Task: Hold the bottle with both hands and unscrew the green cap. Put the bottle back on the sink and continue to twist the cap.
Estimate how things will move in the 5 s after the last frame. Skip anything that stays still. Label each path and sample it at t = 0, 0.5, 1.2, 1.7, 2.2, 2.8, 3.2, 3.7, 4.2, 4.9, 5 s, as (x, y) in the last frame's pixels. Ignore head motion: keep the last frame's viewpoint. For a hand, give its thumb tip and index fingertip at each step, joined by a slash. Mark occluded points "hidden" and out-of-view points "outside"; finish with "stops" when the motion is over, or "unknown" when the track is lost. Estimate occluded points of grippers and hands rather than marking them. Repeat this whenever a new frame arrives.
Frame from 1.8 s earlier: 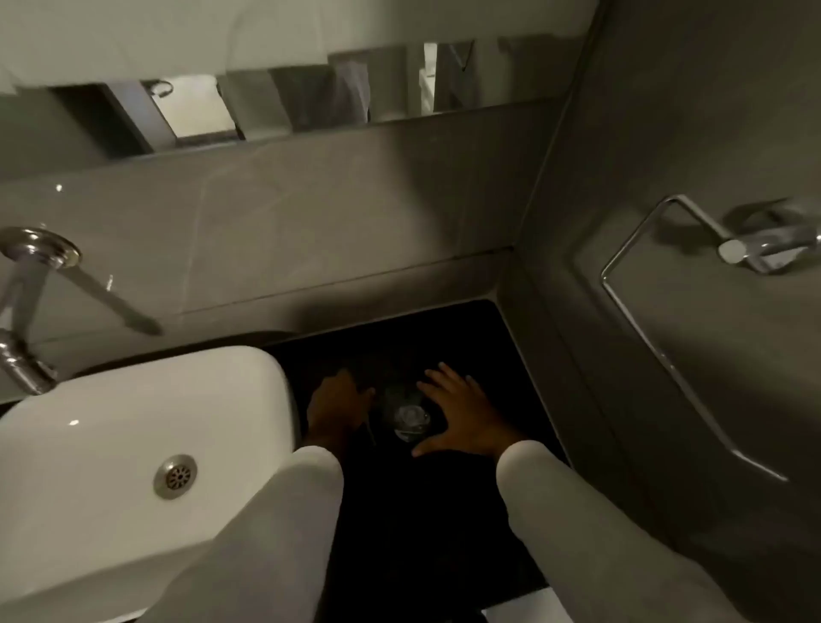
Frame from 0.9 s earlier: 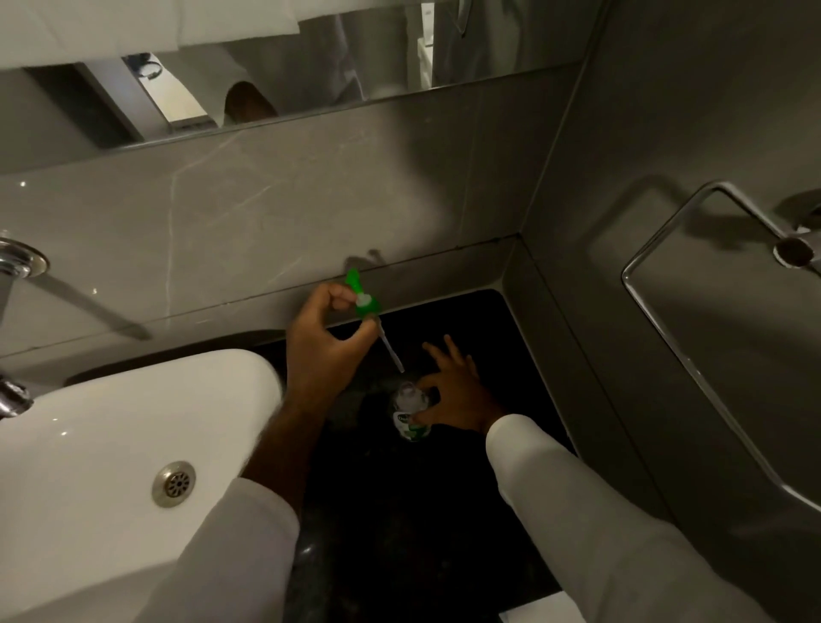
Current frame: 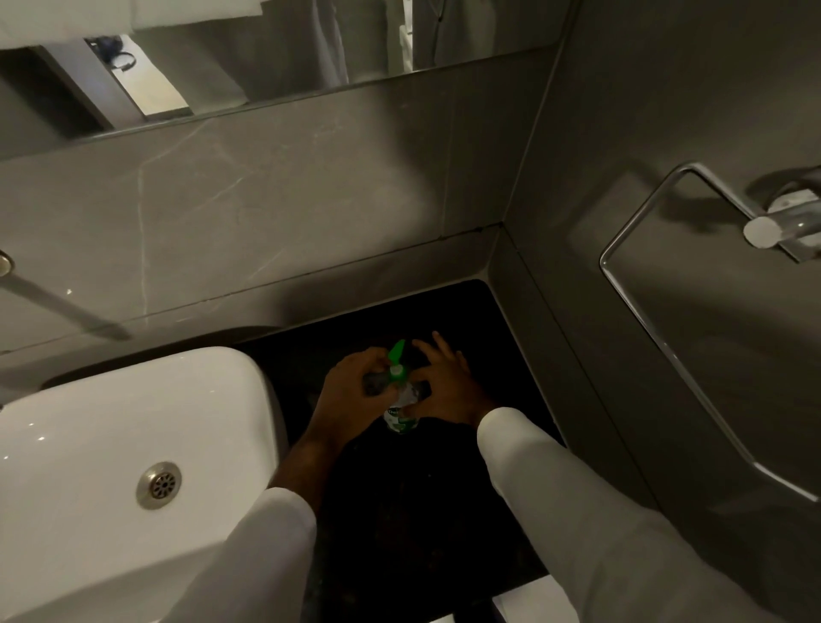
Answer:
green pump cap with tube: (398, 369) (404, 376) (407, 376) (405, 385) (400, 383) (400, 386) (401, 390) (403, 386) (404, 389) stops
left hand: (397, 389)/(395, 359) (402, 391)/(403, 364) (405, 392)/(397, 358) (412, 406)/(406, 370) (412, 395)/(387, 377) (412, 401)/(408, 376) (416, 406)/(416, 389) (402, 399)/(403, 382) (408, 409)/(396, 371) (406, 412)/(404, 387) (412, 410)/(400, 394)
right hand: (401, 409)/(408, 361) (404, 410)/(413, 355) (406, 406)/(415, 364) (405, 413)/(412, 371) (397, 412)/(403, 380) (403, 413)/(406, 386) (403, 415)/(405, 384) (404, 416)/(409, 383) (403, 417)/(407, 381) (405, 414)/(408, 393) (405, 415)/(409, 400)

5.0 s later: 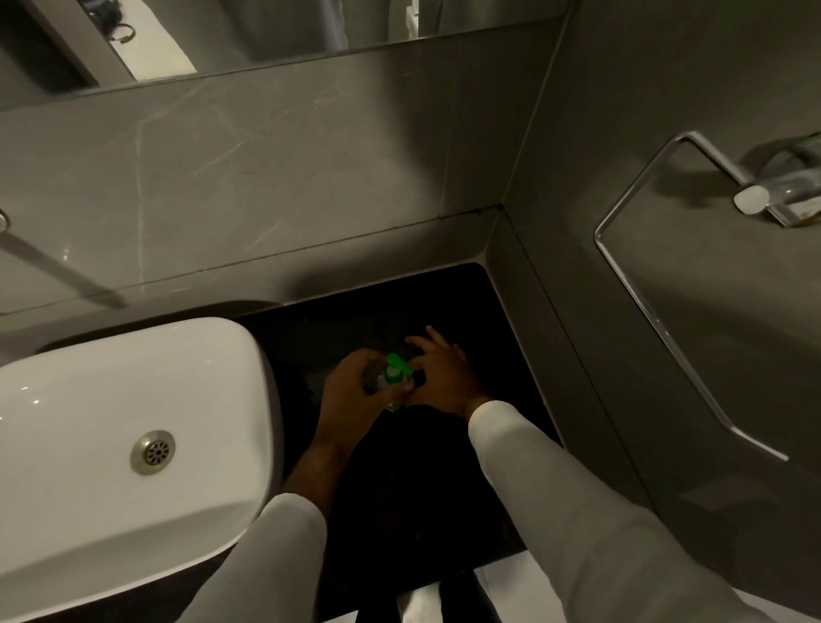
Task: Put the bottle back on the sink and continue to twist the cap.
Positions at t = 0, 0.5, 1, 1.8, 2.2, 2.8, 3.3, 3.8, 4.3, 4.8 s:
left hand: (405, 383)/(394, 367) (407, 378)/(396, 372) (405, 382)/(389, 366) (396, 387)/(390, 339) (403, 390)/(382, 333) (390, 384)/(393, 343) (399, 383)/(389, 352) (398, 386)/(403, 370) (392, 382)/(398, 363) (403, 368)/(398, 354)
right hand: (398, 389)/(402, 377) (398, 392)/(401, 378) (396, 393)/(399, 352) (397, 392)/(399, 368) (396, 392)/(401, 354) (394, 392)/(396, 369) (396, 392)/(399, 364) (394, 396)/(396, 365) (393, 395)/(393, 362) (393, 395)/(395, 372)

